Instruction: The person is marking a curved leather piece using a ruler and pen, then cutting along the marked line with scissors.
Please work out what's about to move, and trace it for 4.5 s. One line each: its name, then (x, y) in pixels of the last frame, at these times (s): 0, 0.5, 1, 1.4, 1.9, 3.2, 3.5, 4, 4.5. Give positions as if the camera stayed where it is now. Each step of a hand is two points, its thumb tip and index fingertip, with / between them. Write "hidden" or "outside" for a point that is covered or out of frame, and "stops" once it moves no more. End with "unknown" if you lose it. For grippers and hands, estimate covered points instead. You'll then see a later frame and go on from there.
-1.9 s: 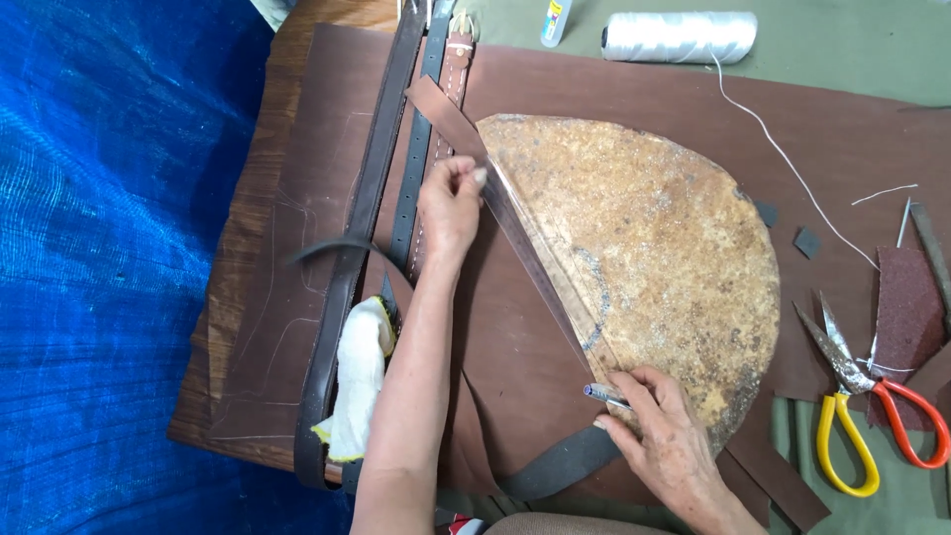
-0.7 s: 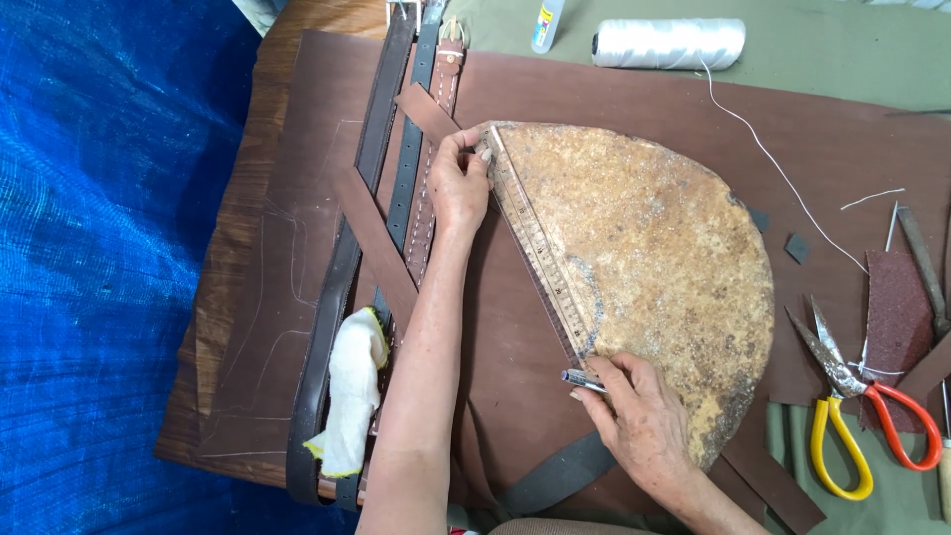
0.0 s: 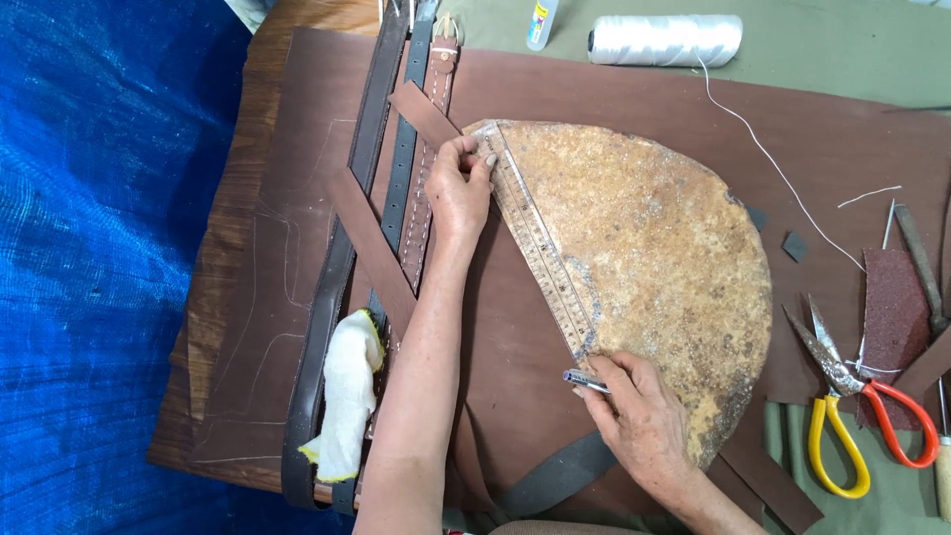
silver marking pen: (591, 382) (585, 391) (585, 390) (583, 392) (583, 391) (585, 387) (585, 387) (587, 383) (616, 193)
left hand: (485, 158)/(479, 142) (489, 163)/(476, 147) (494, 163)/(480, 147) (490, 166)/(485, 154) (493, 165)/(490, 159) (505, 187)/(489, 159) (518, 209)/(494, 168) (527, 215)/(493, 157) (527, 213)/(497, 156)
right hand: (585, 391)/(590, 361) (596, 386)/(584, 364) (595, 386)/(584, 367) (596, 384)/(581, 365) (592, 381)/(582, 362) (596, 384)/(584, 364) (598, 382)/(584, 364) (582, 393)/(582, 361) (586, 178)/(579, 176)

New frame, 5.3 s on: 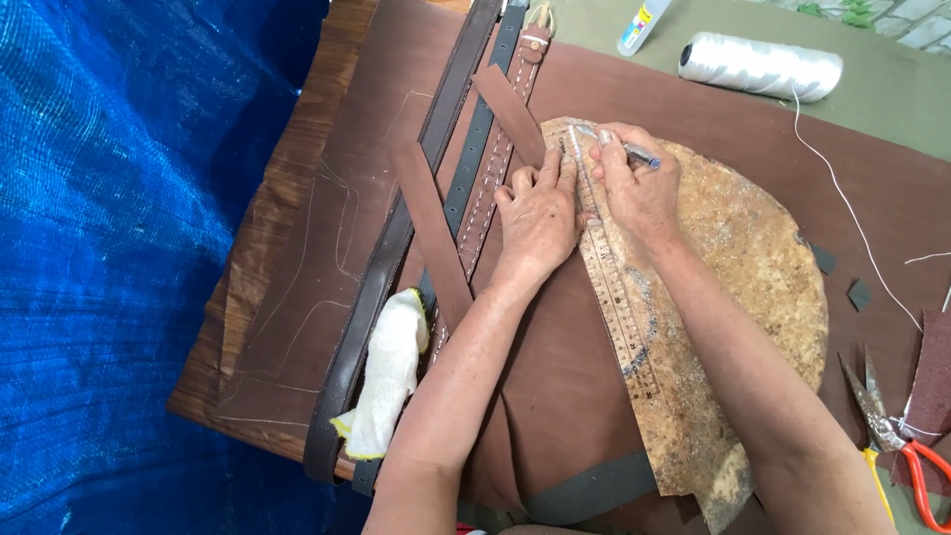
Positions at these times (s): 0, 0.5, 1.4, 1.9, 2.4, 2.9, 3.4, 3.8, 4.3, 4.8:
silver marking pen: (627, 147) (619, 146) (628, 176) (640, 214) (658, 260) (663, 245) (645, 238) (643, 250) (646, 263) (651, 277)
right hand: (604, 137)/(596, 129) (596, 132)/(588, 130) (604, 162)/(592, 165) (616, 201)/(598, 200) (632, 246)/(614, 244) (644, 235)/(627, 221) (623, 223)/(611, 214) (622, 231)/(609, 226) (630, 242)/(617, 236) (633, 256)/(621, 251)

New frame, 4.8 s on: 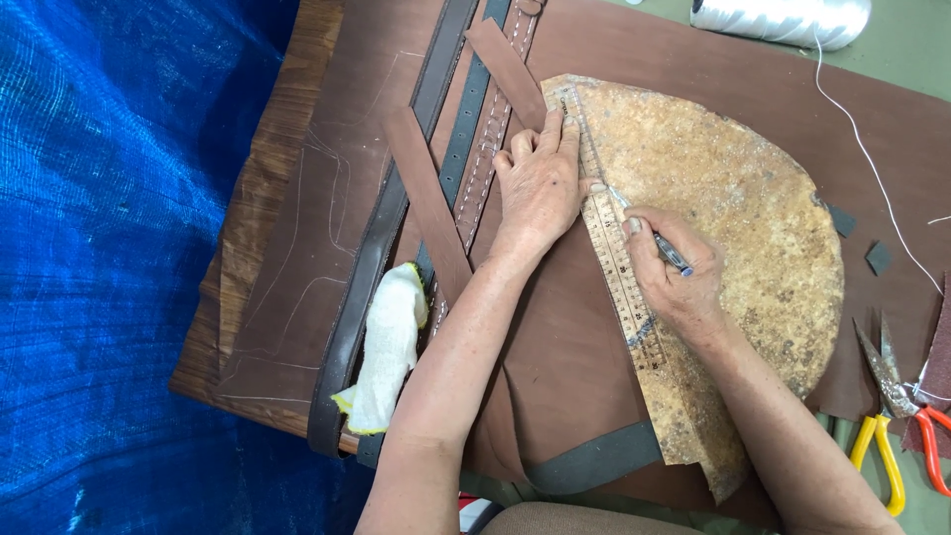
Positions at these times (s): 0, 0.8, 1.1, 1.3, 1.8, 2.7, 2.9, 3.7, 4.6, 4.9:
silver marking pen: (657, 239) (710, 307) (744, 396) (765, 431) (667, 395) (656, 336) (654, 343) (652, 342) (685, 209) (668, 197)
right hand: (638, 218)/(626, 213) (685, 291)/(669, 283) (719, 374)/(692, 370) (738, 413)/(715, 434) (634, 411)/(664, 376) (626, 356)/(657, 318) (622, 359)/(651, 319) (619, 362)/(648, 320) (657, 187)/(650, 189) (643, 181)/(639, 178)

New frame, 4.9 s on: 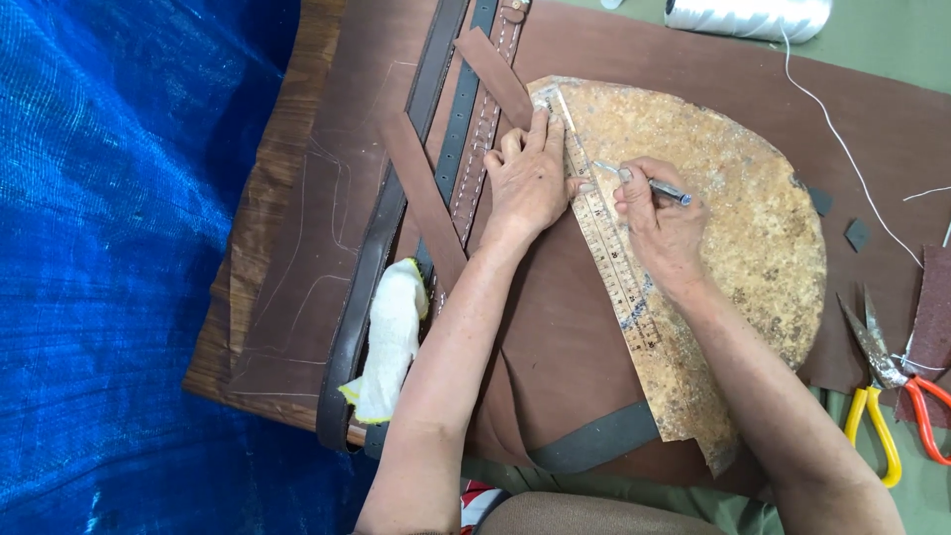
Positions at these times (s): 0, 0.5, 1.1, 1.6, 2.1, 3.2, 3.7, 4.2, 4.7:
clear plastic ruler: (596, 220) (596, 218) (597, 221) (598, 223) (596, 218) (628, 193) (640, 205) (621, 231) (840, 332)
silver marking pen: (649, 183) (658, 206) (709, 237) (620, 123) (600, 96) (763, 379) (775, 427) (742, 431) (770, 458)
mottled tan semicircular leather piece: (695, 238) (695, 238) (695, 238) (695, 238) (695, 238) (695, 238) (722, 216) (693, 239) (708, 258)
left hand: (588, 186)/(555, 119) (592, 186)/(555, 119) (588, 185)/(555, 121) (587, 188)/(555, 122) (589, 188)/(555, 121) (594, 149)/(589, 101) (612, 243)/(593, 223) (607, 261)/(563, 218) (732, 411)/(724, 391)
right hand: (625, 169)/(621, 167) (631, 191)/(624, 198) (680, 218)/(664, 224) (599, 114)/(595, 106) (583, 87)/(578, 82) (712, 393)/(741, 349) (720, 434)/(746, 395) (698, 439)/(717, 410) (700, 451)/(724, 412)

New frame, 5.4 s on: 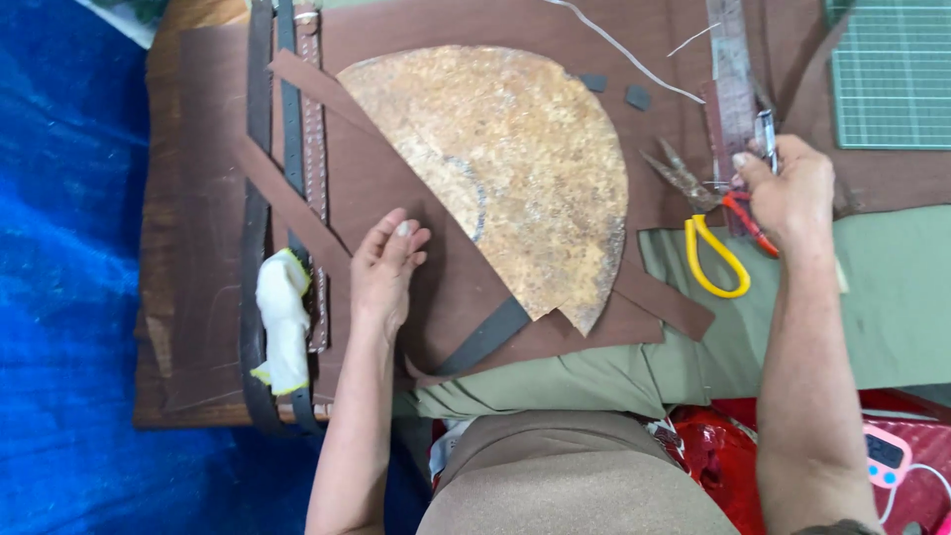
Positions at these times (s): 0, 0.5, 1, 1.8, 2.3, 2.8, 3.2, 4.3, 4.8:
clear plastic ruler: (733, 89) (663, 126) stops
silver marking pen: (768, 144) (739, 148) (709, 152) stops
mottled tan semicircular leather piece: (513, 163) (513, 161) (490, 143) (497, 155) stops
scissors with yellow and orange handles: (704, 201) (704, 201) (704, 201) (696, 201) (655, 240) (560, 340) (558, 345) (551, 350) (530, 334)
left hand: (406, 228)/(401, 213) (463, 213)/(456, 210) (434, 192)/(431, 182) (492, 285)/(483, 270) (490, 284)/(483, 271) (488, 273)/(488, 276) (496, 282)/(490, 280) (494, 277)/(493, 273) (499, 283)/(491, 281)
right hand: (741, 158)/(747, 152) (714, 124)/(736, 87) (707, 257)/(726, 204) (711, 249)/(723, 195) (684, 314)/(688, 252) (600, 402)/(573, 360) (575, 400)/(567, 342) (574, 369)/(539, 363) (550, 331)/(533, 380)

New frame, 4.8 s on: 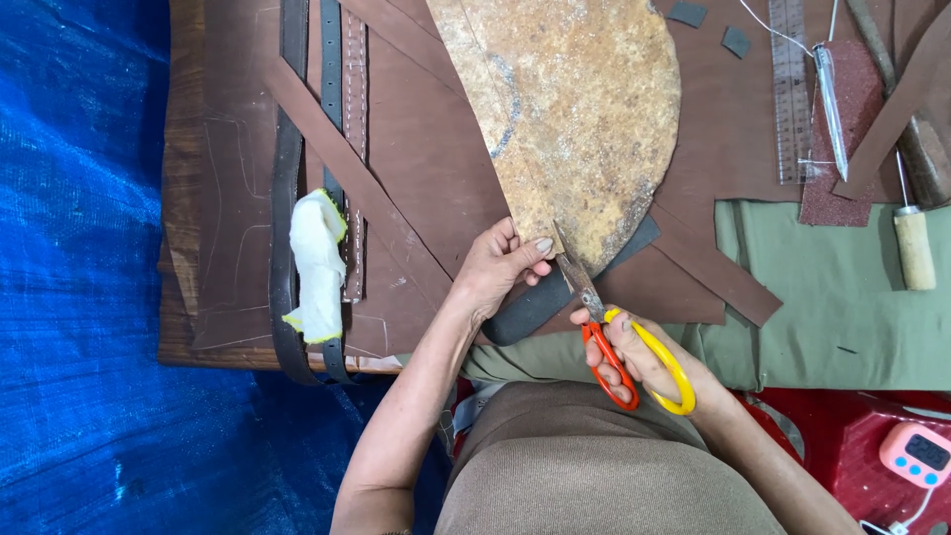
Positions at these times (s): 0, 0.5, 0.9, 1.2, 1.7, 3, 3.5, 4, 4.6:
mottled tan semicircular leather piece: (572, 94) (572, 97) (570, 96) (568, 95) (569, 97) (572, 94) (560, 96) (562, 97) (546, 102)
left hand: (551, 243)/(542, 240) (550, 244)/(541, 242) (549, 244)/(541, 242) (549, 243)/(541, 241) (547, 247)/(541, 242) (598, 286)/(561, 306) (599, 286)/(576, 309) (535, 233)/(533, 255) (536, 229)/(530, 253)
right hand: (616, 302)/(583, 350) (606, 302)/(577, 348) (611, 295)/(576, 348) (594, 300)/(580, 342) (566, 329)/(577, 350) (570, 338)/(578, 342) (573, 345)/(588, 319) (574, 334)/(578, 330) (587, 314)/(579, 341)

